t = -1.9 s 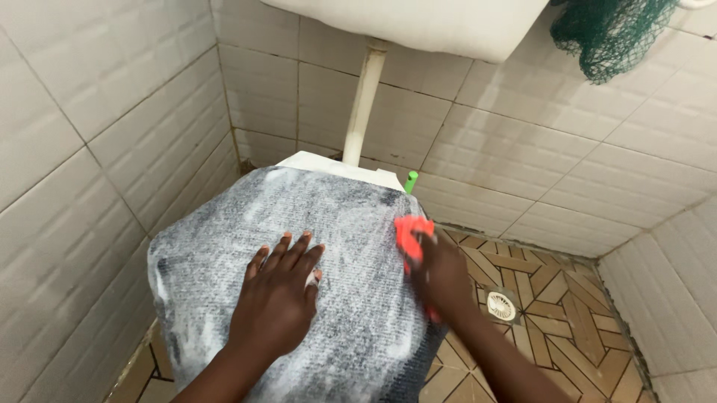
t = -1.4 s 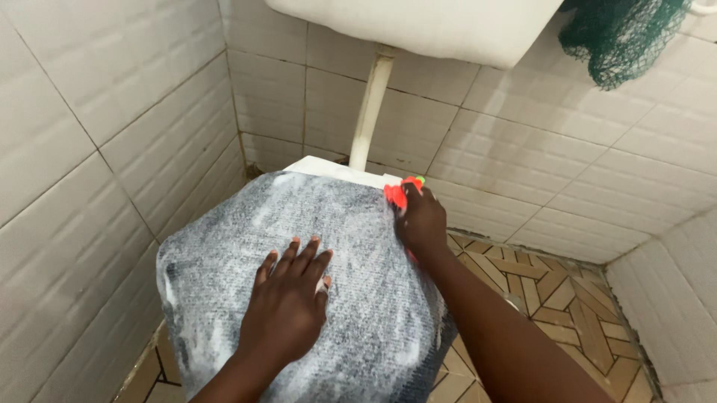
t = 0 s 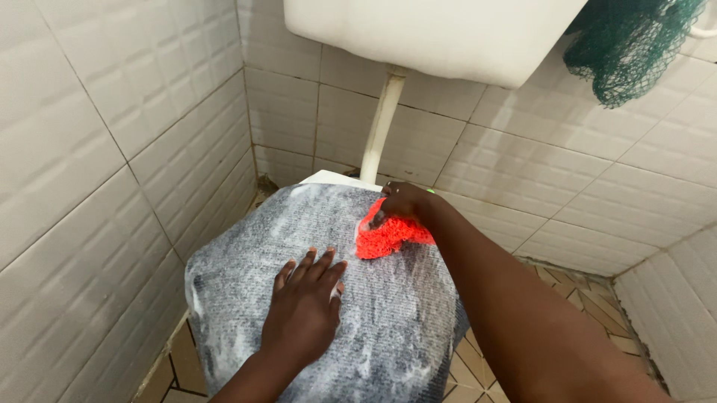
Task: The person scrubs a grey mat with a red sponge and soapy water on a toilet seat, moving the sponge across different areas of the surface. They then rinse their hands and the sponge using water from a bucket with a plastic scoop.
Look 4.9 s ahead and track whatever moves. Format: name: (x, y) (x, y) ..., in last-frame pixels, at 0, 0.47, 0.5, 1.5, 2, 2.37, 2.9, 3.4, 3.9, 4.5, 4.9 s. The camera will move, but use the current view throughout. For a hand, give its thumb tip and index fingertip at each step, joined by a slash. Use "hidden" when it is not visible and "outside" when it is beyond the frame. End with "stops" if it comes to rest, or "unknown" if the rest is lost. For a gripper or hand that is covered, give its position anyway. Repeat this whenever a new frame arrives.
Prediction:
grey ribbed mat: (328, 296) (340, 272) (340, 266) (333, 284) (339, 286) stops
red mesh sponge: (388, 234) (372, 195) (371, 186) (402, 320) (369, 347) (436, 309) (457, 309) (429, 312) (369, 355) (372, 352) (377, 326)
left hand: (336, 296)/(340, 265) (338, 280)/(335, 245) (337, 277)/(334, 241) (319, 276)/(318, 254) (327, 288)/(319, 253) (327, 286)/(318, 252) (326, 284)/(317, 251) (328, 284)/(320, 252) (324, 285)/(315, 252) (326, 286)/(317, 253) (326, 287)/(320, 257)
right hand: (370, 227)/(381, 194) (373, 165)/(389, 150) (371, 155)/(387, 139) (411, 340)/(394, 321) (371, 357)/(359, 338) (413, 317)/(428, 300) (438, 307)/(452, 297) (413, 312)/(428, 303) (355, 366)/(366, 349) (357, 380)/(363, 340) (411, 324)/(406, 288)

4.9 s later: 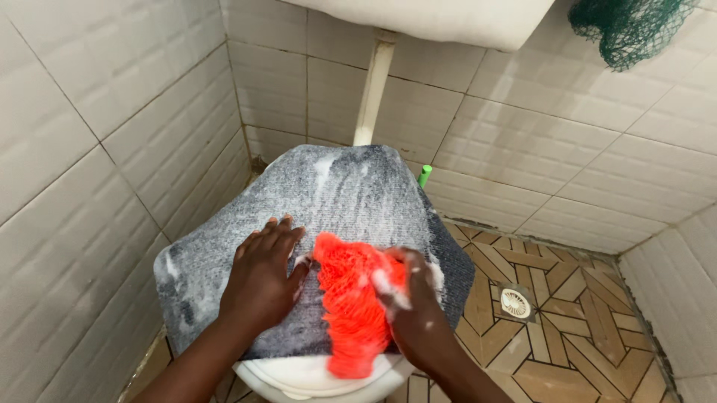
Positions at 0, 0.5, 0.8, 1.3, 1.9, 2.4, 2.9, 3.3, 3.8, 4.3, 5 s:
red mesh sponge: (356, 300) (380, 323) (369, 324) (312, 268) (270, 247) (345, 275) (380, 270) (368, 280) (345, 301) (362, 260) (406, 209)
left hand: (306, 261)/(299, 231) (395, 335)/(389, 270) (365, 321)/(375, 282) (314, 274)/(305, 238) (269, 249)/(261, 213) (348, 307)/(353, 260) (389, 245)/(369, 244) (324, 248)/(331, 240) (318, 257)/(326, 263) (333, 246)/(323, 238) (320, 352)/(334, 265)
right hand: (393, 298)/(387, 260) (403, 282)/(397, 261) (413, 265)/(411, 263) (397, 288)/(399, 276) (401, 290)/(398, 278) (399, 287)/(398, 276) (374, 275)/(378, 241) (396, 246)/(418, 247) (334, 306)/(346, 269) (330, 287)/(335, 246) (390, 207)/(397, 187)

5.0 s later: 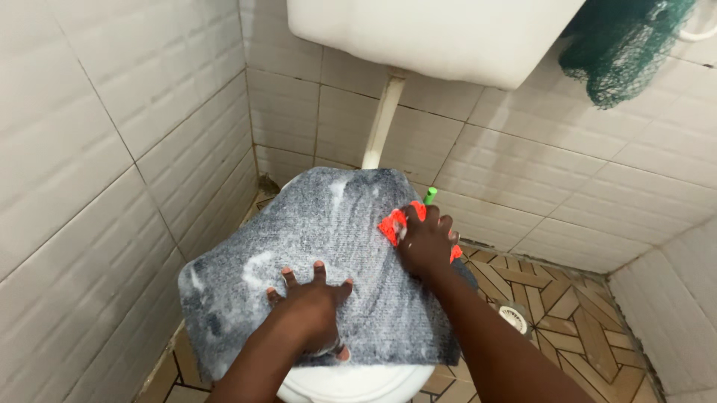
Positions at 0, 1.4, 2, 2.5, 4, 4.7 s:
red mesh sponge: (413, 229) (415, 304) (410, 222) (375, 280) (423, 286) (427, 220)
left hand: (341, 360)/(351, 281) (365, 290)/(328, 243) (311, 267)/(314, 248) (302, 257)/(310, 243) (330, 285)/(320, 246) (334, 292)/(320, 255)
right hand: (398, 228)/(405, 210) (405, 327)/(412, 291) (392, 222)/(396, 203) (373, 302)/(352, 277) (403, 291)/(415, 270) (421, 223)/(426, 211)

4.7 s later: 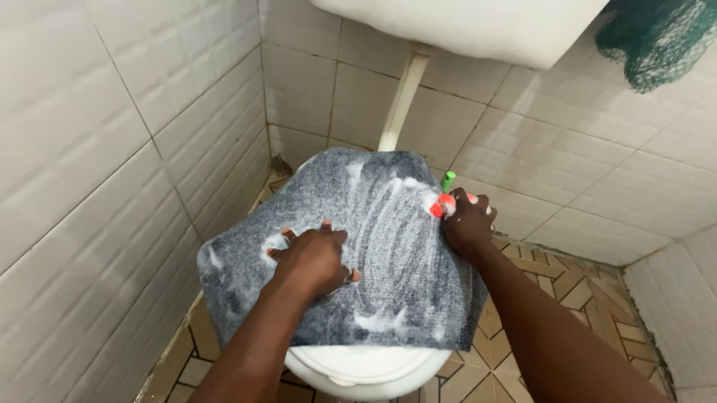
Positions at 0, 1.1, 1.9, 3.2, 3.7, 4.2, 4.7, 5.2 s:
red mesh sponge: (453, 207) (405, 293) (427, 341) (455, 230) (434, 251) stops
left hand: (356, 278)/(341, 239) (361, 279)/(346, 236) (360, 276)/(343, 237) (370, 264)/(350, 224) (524, 305)/(519, 269) outside/(680, 351) outside outside
right hand: (445, 210)/(450, 198) (418, 346)/(381, 310) (373, 375)/(360, 353) (412, 239)/(439, 207) (563, 271)/(566, 270) outside outside outside

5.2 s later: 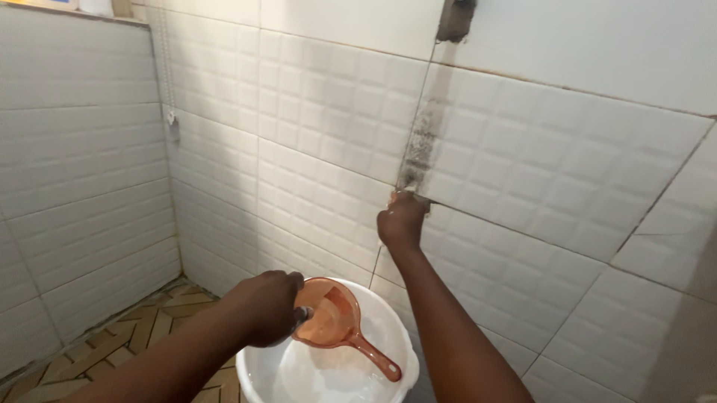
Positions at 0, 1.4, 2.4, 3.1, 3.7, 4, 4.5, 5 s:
red mesh sponge: outside outside (45, 329) outside outside outside outside outside
small white tap handle: (404, 200) (543, 213) hidden hidden hidden hidden hidden hidden
left hand: (307, 316)/(293, 299) (297, 276)/(308, 279) outside outside outside outside outside outside
right hand: (392, 207)/(391, 201) (338, 248)/(337, 248) (50, 342)/(80, 303) outside outside outside outside outside

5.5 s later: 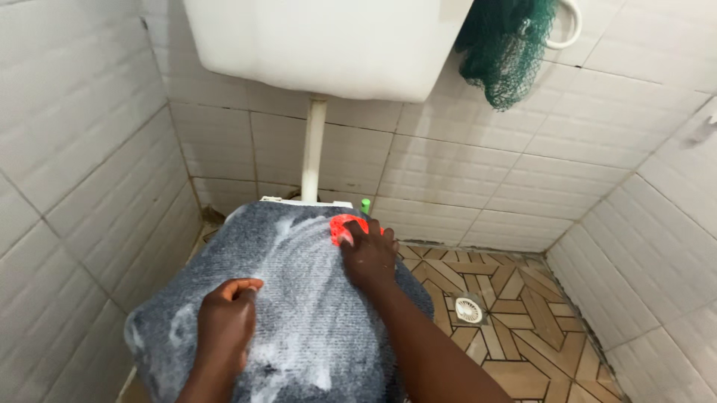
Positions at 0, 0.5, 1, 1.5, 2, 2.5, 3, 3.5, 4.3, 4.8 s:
red mesh sponge: (353, 232) (298, 316) (337, 279) (364, 251) (276, 343) (356, 249) (312, 282) (297, 304) (284, 309) (356, 248)
right hand: (341, 241)/(347, 226) (294, 345)/(288, 316) (320, 303)/(324, 277) (360, 263)/(360, 246) (257, 376)/(248, 356) (349, 268)/(356, 250) (318, 303)/(310, 284) (277, 338)/(278, 321) (272, 347)/(263, 327) (351, 265)/(354, 245)

